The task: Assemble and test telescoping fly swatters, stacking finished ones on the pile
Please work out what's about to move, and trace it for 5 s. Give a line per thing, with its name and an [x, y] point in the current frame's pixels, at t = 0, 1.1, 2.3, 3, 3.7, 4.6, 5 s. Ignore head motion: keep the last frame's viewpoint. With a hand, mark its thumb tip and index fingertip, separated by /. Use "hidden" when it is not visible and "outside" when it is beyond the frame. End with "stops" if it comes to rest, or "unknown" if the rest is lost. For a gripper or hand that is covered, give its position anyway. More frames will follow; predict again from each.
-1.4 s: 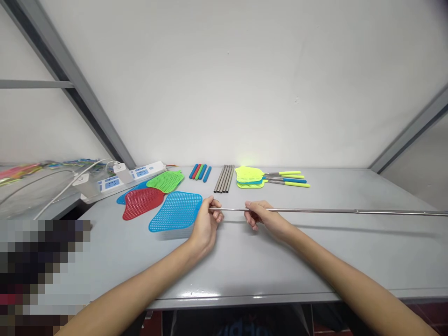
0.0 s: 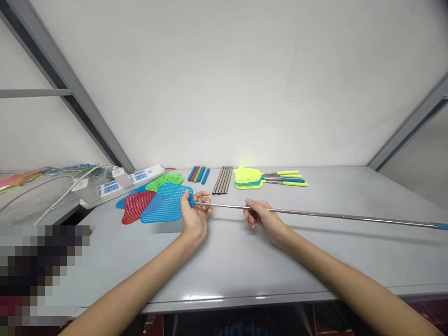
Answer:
left hand: [188, 192]/[206, 195] [193, 193]/[206, 195] [195, 207]/[213, 205] [199, 210]/[218, 210] [202, 213]/[222, 213] [206, 213]/[228, 214] [207, 214]/[230, 213]
right hand: [248, 199]/[247, 220] [253, 197]/[250, 214] [251, 202]/[250, 221] [249, 206]/[248, 227] [248, 208]/[246, 228] [246, 208]/[242, 230] [245, 209]/[240, 231]

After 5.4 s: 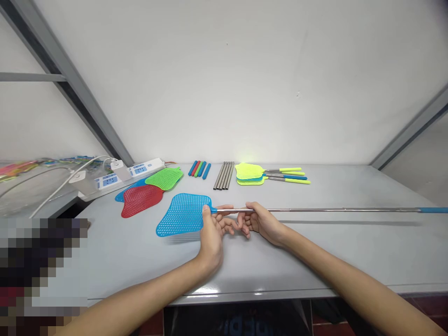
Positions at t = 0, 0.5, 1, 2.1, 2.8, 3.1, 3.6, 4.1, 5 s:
left hand: [208, 205]/[232, 207] [211, 202]/[229, 205] [215, 206]/[232, 206] [219, 209]/[237, 207] [221, 210]/[239, 207] [223, 209]/[243, 209] [225, 210]/[246, 211] [227, 211]/[246, 211] [231, 213]/[247, 227]
right hand: [247, 204]/[237, 224] [247, 202]/[243, 221] [247, 202]/[244, 222] [245, 206]/[240, 230] [245, 207]/[240, 230] [244, 208]/[239, 230] [244, 208]/[238, 231] [244, 207]/[239, 229] [243, 208]/[239, 234]

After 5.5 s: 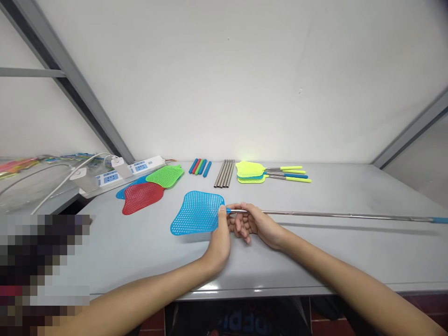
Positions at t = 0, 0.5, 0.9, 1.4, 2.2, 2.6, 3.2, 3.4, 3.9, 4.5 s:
blue telescoping fly swatter: [302, 214] [287, 208] [294, 208] [293, 207] [298, 204] [297, 200] [292, 199] [287, 198] [276, 198] [250, 207]
left hand: [226, 207]/[245, 215] [206, 190]/[219, 193] [214, 200]/[230, 200] [215, 199]/[231, 199] [214, 192]/[227, 199] [210, 190]/[221, 197] [203, 186]/[216, 191] [201, 185]/[214, 189] [199, 184]/[209, 188] [228, 195]/[229, 212]
right hand: [242, 204]/[239, 228] [255, 194]/[258, 215] [252, 202]/[259, 223] [252, 199]/[254, 223] [254, 194]/[266, 211] [263, 192]/[261, 207] [270, 186]/[271, 201] [267, 187]/[272, 201] [267, 189]/[266, 199] [251, 199]/[250, 218]

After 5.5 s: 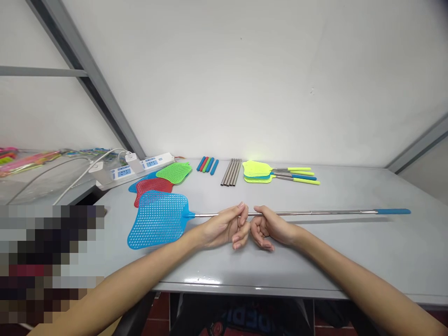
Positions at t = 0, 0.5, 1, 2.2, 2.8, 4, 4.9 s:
blue telescoping fly swatter: [270, 214] [280, 217] [280, 217] [285, 212] [286, 210] [288, 206] [289, 212]
left hand: [243, 205]/[242, 223] [245, 206]/[242, 224] [247, 204]/[244, 223] [243, 200]/[247, 208] [242, 201]/[252, 207] [234, 195]/[246, 201] [219, 192]/[225, 205]
right hand: [253, 209]/[261, 242] [251, 212]/[263, 243] [250, 208]/[253, 241] [249, 203]/[250, 227] [251, 201]/[244, 223] [254, 198]/[253, 218] [253, 202]/[254, 231]

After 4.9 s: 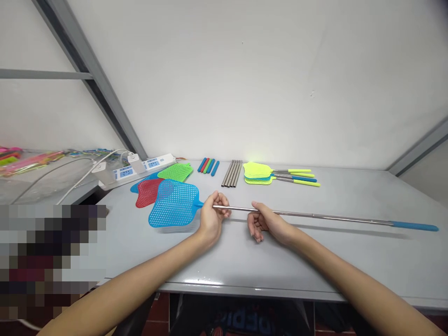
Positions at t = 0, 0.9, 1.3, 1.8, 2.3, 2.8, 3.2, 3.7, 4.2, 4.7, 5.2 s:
blue telescoping fly swatter: [288, 214] [292, 215] [292, 215] [293, 218] [287, 213] [301, 209] [303, 208] [303, 210] [305, 212] stops
left hand: [219, 193]/[225, 206] [223, 204]/[234, 215] [224, 204]/[235, 215] [224, 203]/[236, 216] [226, 199]/[238, 209] [203, 194]/[225, 197] [213, 193]/[227, 197] [217, 198]/[230, 202] [218, 200]/[233, 205] [221, 203]/[242, 211] [222, 203]/[245, 214]
right hand: [253, 203]/[254, 232] [252, 211]/[262, 239] [251, 213]/[263, 239] [246, 213]/[256, 241] [250, 207]/[255, 230] [258, 198]/[266, 219] [261, 199]/[268, 219] [259, 203]/[267, 224] [259, 204]/[263, 226] [257, 205]/[260, 229] [256, 204]/[259, 229]

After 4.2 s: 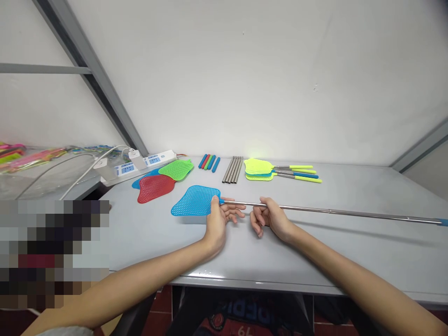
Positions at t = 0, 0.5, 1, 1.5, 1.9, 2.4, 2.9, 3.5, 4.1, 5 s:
blue telescoping fly swatter: [306, 208] [307, 210] [308, 210] [310, 209] [308, 202] [297, 192] [283, 191] [289, 192] [298, 190] [292, 186]
left hand: [218, 196]/[233, 201] [222, 199]/[243, 207] [223, 198]/[245, 210] [224, 192]/[241, 209] [221, 187]/[234, 207] [214, 184]/[225, 200] [226, 188]/[235, 194] [227, 190]/[235, 196] [226, 190]/[233, 200] [192, 159]/[187, 148]
right hand: [260, 199]/[264, 222] [258, 201]/[261, 224] [256, 200]/[260, 224] [254, 196]/[265, 213] [265, 187]/[274, 205] [287, 178]/[287, 196] [289, 178]/[295, 185] [287, 180]/[293, 183] [291, 176]/[292, 175] [301, 177]/[308, 182]

